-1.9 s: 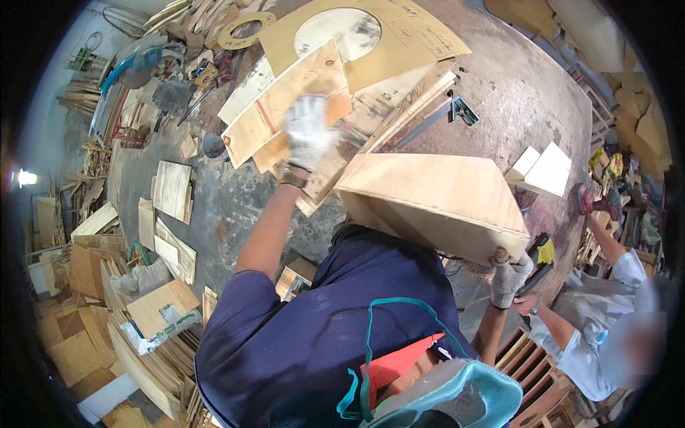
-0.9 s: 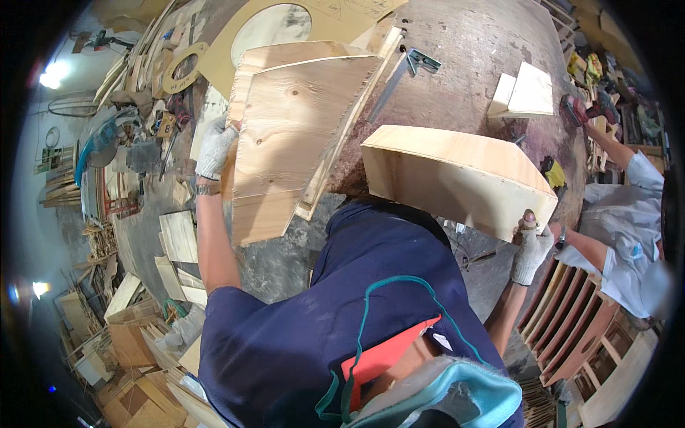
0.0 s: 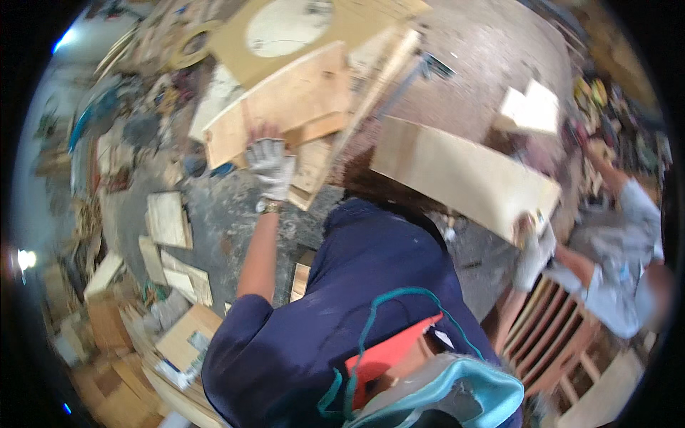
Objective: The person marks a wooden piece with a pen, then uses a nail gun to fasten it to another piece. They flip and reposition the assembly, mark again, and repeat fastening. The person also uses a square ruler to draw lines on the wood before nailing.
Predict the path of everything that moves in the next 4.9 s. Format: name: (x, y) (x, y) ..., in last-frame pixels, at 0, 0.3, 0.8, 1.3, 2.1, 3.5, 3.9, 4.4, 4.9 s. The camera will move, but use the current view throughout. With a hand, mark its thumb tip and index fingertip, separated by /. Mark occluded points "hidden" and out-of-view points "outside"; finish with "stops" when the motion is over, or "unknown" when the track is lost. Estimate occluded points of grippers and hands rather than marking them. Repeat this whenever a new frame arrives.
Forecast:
pale tapered plywood box assembly: (462, 179) (471, 170) (471, 176) (345, 158) (261, 99) stops
knotty tapered plywood box assembly: (280, 107) (293, 140) stops
left hand: (281, 147)/(275, 122) (300, 148)/(278, 129) (380, 166)/(360, 155) (235, 192)/(231, 189) (205, 166)/(190, 154) (212, 172)/(210, 166) (212, 173)/(212, 170) (215, 175)/(210, 163) (214, 174)/(209, 159)
right hand: (529, 214)/(528, 210) (522, 197)/(520, 190) (546, 191)/(537, 187) (518, 102)/(495, 90) (375, 36)/(373, 29) (340, 45)/(345, 41) (343, 45)/(348, 43) (350, 42)/(350, 37) (344, 45)/(344, 45)

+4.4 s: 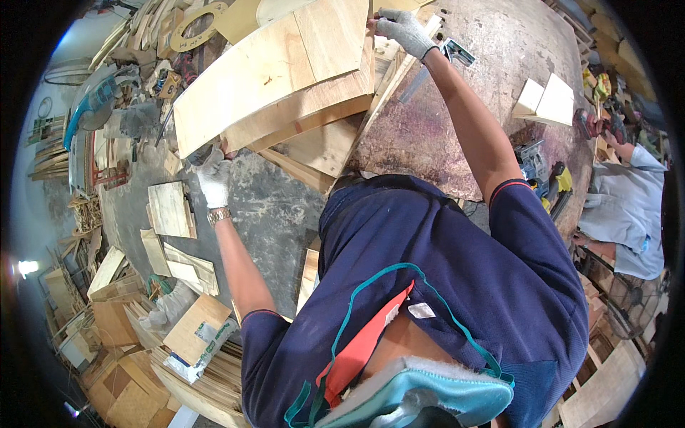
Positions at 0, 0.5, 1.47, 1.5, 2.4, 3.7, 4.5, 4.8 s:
pale tapered plywood box assembly: (278, 77) (279, 76) (288, 77) (289, 76) (281, 66) (275, 62) (273, 76) (273, 76)
blue pen: hidden hidden hidden hidden (386, 135) (385, 35) (399, 49) (395, 42)
left hand: (226, 162)/(221, 149) (226, 160)/(220, 145) (240, 154)/(232, 147) (240, 155)/(232, 147) (370, 112)/(385, 126) (363, 102)/(349, 55) (363, 103)/(348, 57) (363, 106)/(347, 61)
right hand: (372, 23)/(371, 18) (370, 25)/(368, 26) (523, 29)/(527, 24) (525, 28)/(529, 24) (388, 138)/(386, 144) (362, 33)/(372, 28) (386, 41)/(386, 40) (381, 36)/(382, 35)

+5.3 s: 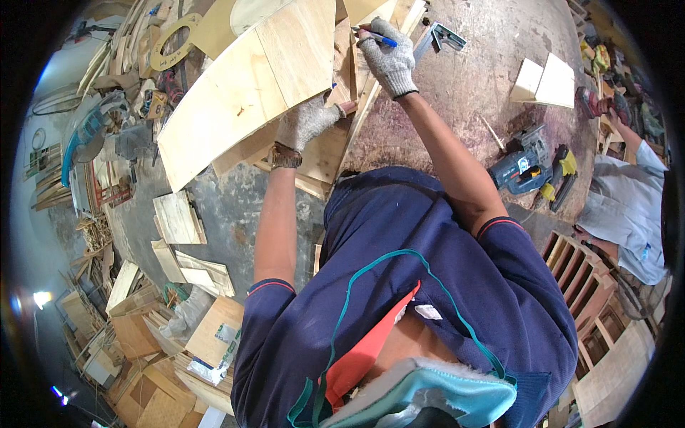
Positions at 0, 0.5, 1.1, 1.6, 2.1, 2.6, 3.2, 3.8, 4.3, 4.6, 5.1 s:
pale tapered plywood box assembly: (253, 92) (253, 94) (254, 96) (253, 96) (254, 94) (254, 94) (252, 90) (269, 66) outside outside (520, 19)
blue pen: (377, 36) (377, 39) (381, 71) (383, 105) (381, 43) (377, 49) (389, 125) (458, 142) (511, 154) (528, 161) (528, 128)
left hand: (348, 108)/(329, 63) (347, 110)/(328, 65) (348, 108)/(327, 86) (347, 109)/(333, 60) (350, 108)/(324, 94) (353, 106)/(329, 82) (315, 95)/(312, 74) (217, 90)/(236, 96) outside outside/(521, 9) (469, 80)/(475, 86)
right hand: (361, 34)/(361, 32) (361, 35)/(361, 33) (365, 68)/(364, 64) (369, 102)/(367, 98) (365, 40)/(364, 35) (362, 47)/(362, 44) (372, 124)/(373, 121) (448, 138)/(443, 136) (507, 144)/(500, 141) (526, 151)/(519, 147) (518, 118)/(514, 118)

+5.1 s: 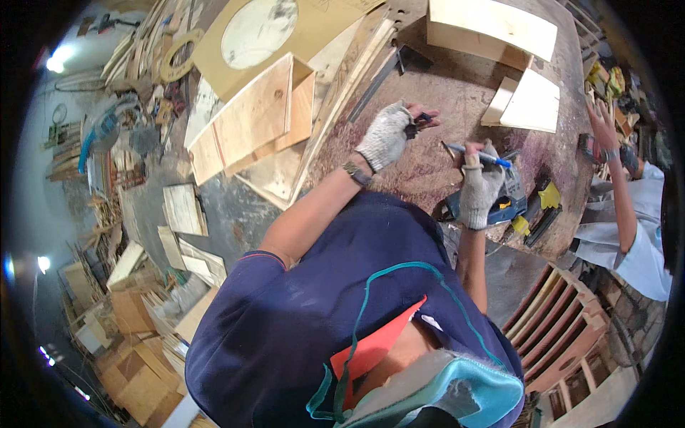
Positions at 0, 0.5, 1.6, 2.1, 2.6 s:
knotty tapered plywood box assembly: (252, 120) (252, 120) (252, 120) (253, 118) (303, 153)
blue pen: (481, 155) (419, 154) hidden hidden hidden
left hand: (415, 105)/(424, 110) (370, 139)/(379, 142) (289, 160)/(302, 161) (273, 151)/(261, 89) (299, 181)/(298, 118)
right hand: (467, 145)/(465, 145) (404, 150)/(404, 149) unknown

